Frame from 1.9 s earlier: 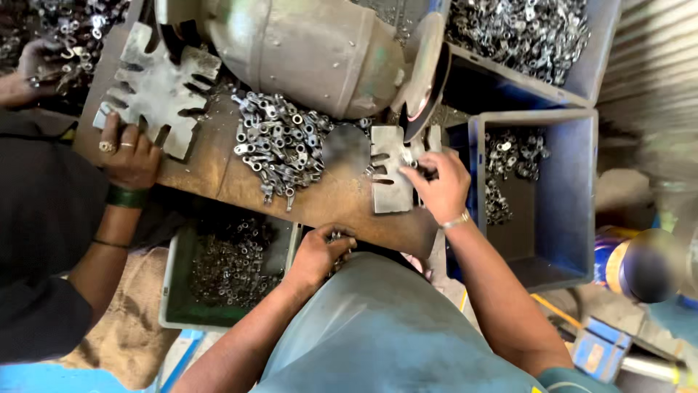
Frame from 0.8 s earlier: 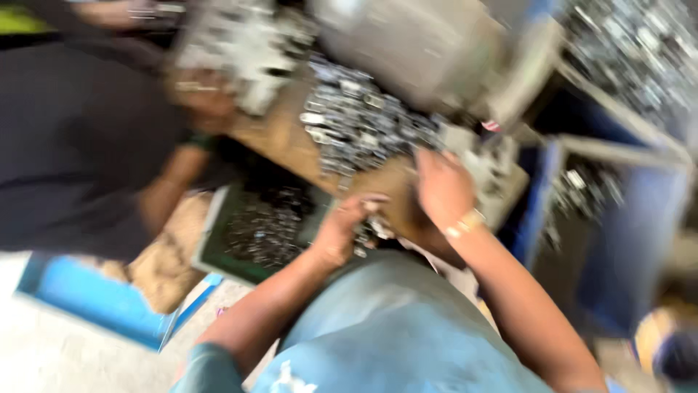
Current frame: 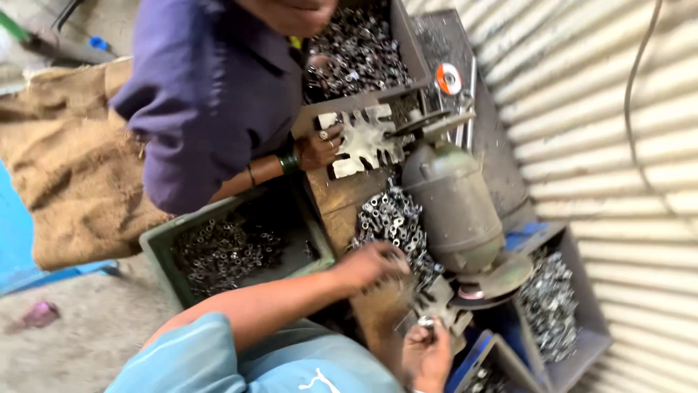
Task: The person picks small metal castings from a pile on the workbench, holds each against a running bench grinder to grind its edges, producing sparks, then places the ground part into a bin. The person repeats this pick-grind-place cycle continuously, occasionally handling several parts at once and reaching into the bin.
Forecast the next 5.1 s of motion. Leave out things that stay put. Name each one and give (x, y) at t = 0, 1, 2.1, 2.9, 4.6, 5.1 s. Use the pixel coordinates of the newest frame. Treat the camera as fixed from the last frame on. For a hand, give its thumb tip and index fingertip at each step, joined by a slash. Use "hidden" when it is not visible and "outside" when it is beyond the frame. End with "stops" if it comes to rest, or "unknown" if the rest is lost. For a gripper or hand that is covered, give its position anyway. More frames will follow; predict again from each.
handful of small metal castings: hidden (400, 340) (375, 326) (335, 322) (492, 279) hidden
small metal rocker casting: hidden hidden hidden hidden (364, 381) (412, 379)
left hand: (403, 267)/(404, 263) (418, 338)/(409, 332) (387, 338)/(379, 328) (350, 302)/(352, 303) (511, 261)/(509, 265) (450, 360)/(449, 350)
right hand: (446, 316)/(440, 311) (426, 338)/(440, 340) (386, 354)/(394, 352) (410, 234)/(434, 217) (368, 389)/(372, 378) (405, 380)/(415, 379)

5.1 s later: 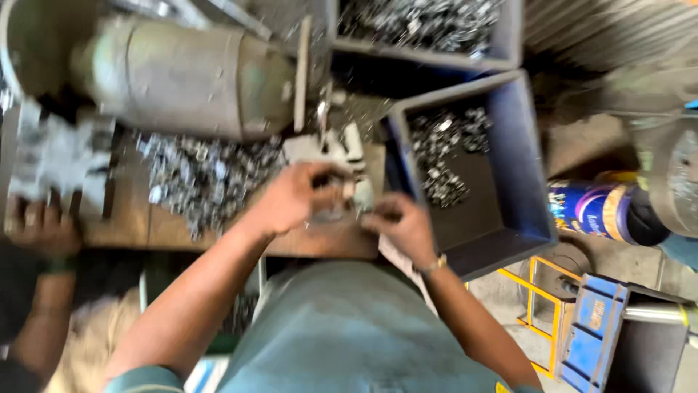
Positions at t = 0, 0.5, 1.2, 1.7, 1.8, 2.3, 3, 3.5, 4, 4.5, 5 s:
small metal rocker casting: (369, 214) (326, 162) (292, 216) (261, 234) (251, 231) hidden hidden hidden hidden hidden hidden
small metal rocker casting: hidden hidden hidden hidden hidden (293, 217) (328, 170) (320, 156) (333, 180) hidden hidden
small metal rocker casting: hidden hidden hidden hidden hidden hidden hidden (291, 250) (289, 235) (301, 219) (322, 171)
left hand: (343, 190)/(346, 176) (306, 270)/(307, 260) (302, 219)/(302, 211) (239, 233)/(252, 220) (228, 237)/(246, 219) (268, 219)/(279, 208) (308, 209)/(303, 197) (301, 244)/(300, 239) (288, 245)/(296, 227) (299, 223)/(305, 197) (229, 250)/(198, 207)
right hand: (362, 223)/(373, 209) (309, 165)/(330, 154) (299, 225)/(294, 218) (231, 174)/(216, 147) (237, 175)/(224, 143) (291, 221)/(288, 187) (324, 177)/(331, 161) (303, 158)/(325, 146) (330, 166)/(345, 154) (309, 227)/(304, 212) (309, 177)/(327, 160)

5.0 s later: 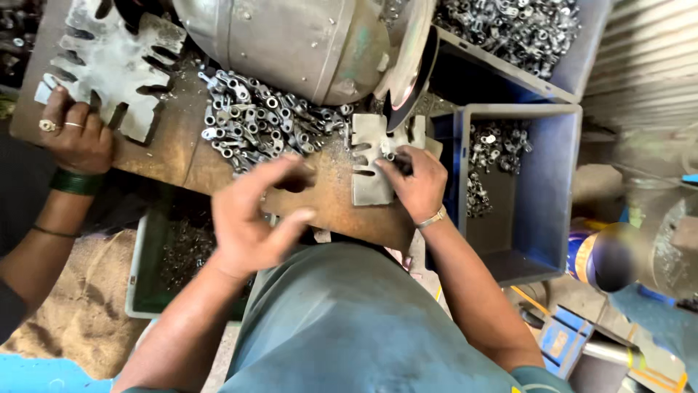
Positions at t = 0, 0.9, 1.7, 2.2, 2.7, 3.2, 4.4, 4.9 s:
small metal rocker casting: hidden hidden hidden hidden (369, 198) (396, 147) hidden hidden
small metal rocker casting: hidden hidden hidden hidden hidden hidden (335, 182) (388, 187)
left hand: (310, 211)/(292, 158) (286, 172)/(279, 152) (362, 211)/(361, 200) (298, 135)/(286, 114) (355, 201)/(359, 191) (362, 208)/(361, 196) (340, 192)/(335, 173) (379, 174)/(377, 184)
right hand: (373, 156)/(397, 144) (418, 155)/(423, 142) (379, 137)/(404, 129) (424, 142)/(446, 138) (367, 208)/(378, 187) (377, 142)/(401, 135) (427, 158)/(440, 146) (382, 189)/(392, 176)

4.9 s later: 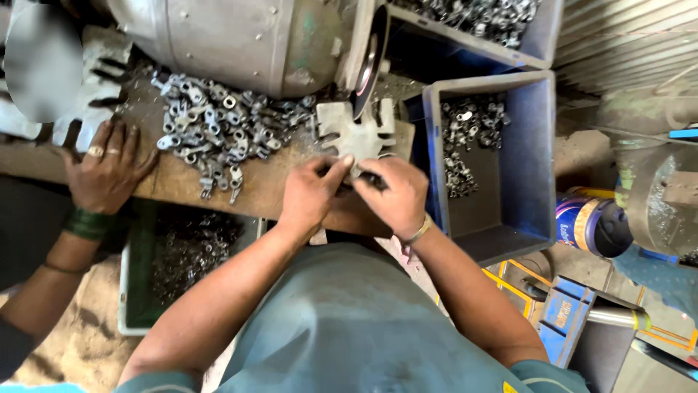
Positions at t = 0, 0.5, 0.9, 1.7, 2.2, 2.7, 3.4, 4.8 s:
small metal rocker casting: (360, 174) (358, 126) (326, 164) hidden hidden hidden hidden hidden
small metal rocker casting: hidden hidden hidden hidden hidden (325, 182) (355, 124) hidden
handful of small metal castings: hidden hidden hidden hidden hidden hidden (316, 204) (251, 206)
left hand: (349, 161)/(350, 172) (344, 215)/(338, 204) (329, 190)/(321, 175) (285, 196)/(285, 199) (311, 102)/(298, 103) (324, 186)/(324, 175) (335, 203)/(332, 197) (268, 196)/(269, 194)
right hand: (353, 176)/(361, 161) (340, 123)/(363, 113) (332, 166)/(334, 159) (292, 142)/(303, 122) (323, 188)/(327, 179) (329, 191)/(337, 173) (335, 120)/(362, 109) (293, 196)/(292, 188)

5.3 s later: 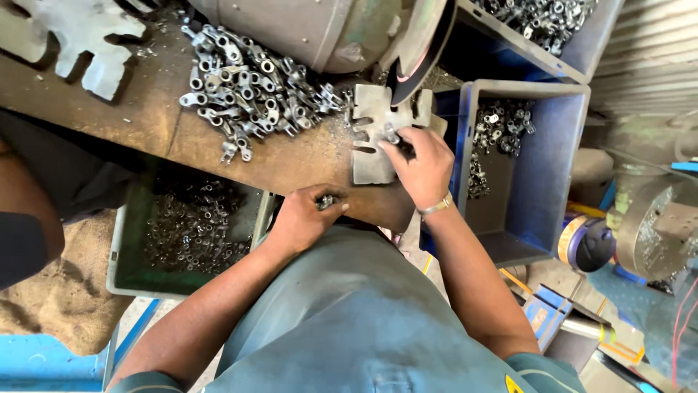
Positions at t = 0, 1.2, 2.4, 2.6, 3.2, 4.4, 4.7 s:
handful of small metal castings: (326, 201) (321, 185) (324, 148) (302, 168) (301, 190) (307, 174) (329, 193)
small metal rocker casting: (393, 136) (360, 162) hidden hidden hidden hidden hidden
small metal rocker casting: hidden hidden (335, 77) (340, 79) (348, 137) (348, 165) (399, 112)
left hand: (344, 205)/(343, 193) (342, 190)/(337, 173) (338, 152)/(333, 134) (311, 158)/(317, 144) (305, 165)/(310, 172) (333, 179)/(334, 171) (351, 199)/(349, 196)
right hand: (376, 136)/(399, 123) (362, 167)/(375, 169) (324, 80)/(330, 55) (328, 81)/(334, 58) (351, 142)/(345, 105) (352, 169)/(362, 155) (379, 107)/(409, 101)

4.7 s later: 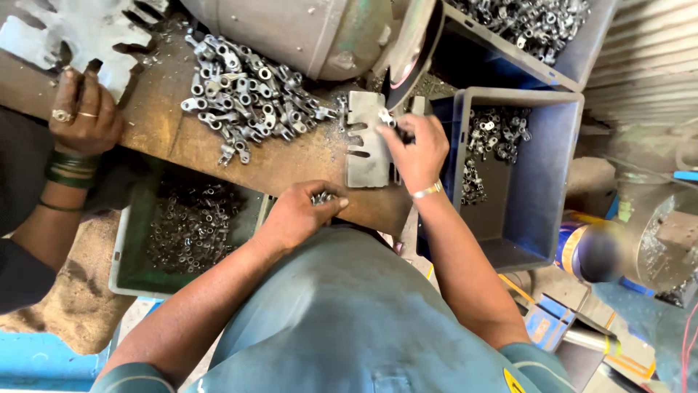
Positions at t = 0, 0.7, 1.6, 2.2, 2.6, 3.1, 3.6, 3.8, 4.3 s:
handful of small metal castings: (323, 198) hidden (281, 211) (308, 207) (327, 204) (325, 220) (304, 197) (289, 191) (243, 147)
small metal rocker casting: hidden hidden hidden hidden (390, 163) (392, 115) hidden hidden hidden
left hand: (344, 204)/(343, 201) (319, 182)/(311, 174) (283, 184)/(287, 183) (318, 182)/(312, 168) (341, 188)/(343, 179) (340, 212)/(340, 211) (312, 183)/(310, 184) (291, 173)/(299, 176) (209, 115)/(251, 110)
right hand: (369, 115)/(398, 110) (333, 206)/(325, 196) (273, 108)/(277, 82) (316, 175)/(311, 153) (364, 155)/(386, 145) (368, 106)/(396, 97) (329, 206)/(331, 193) (314, 140)/(323, 116) (277, 125)/(283, 80)

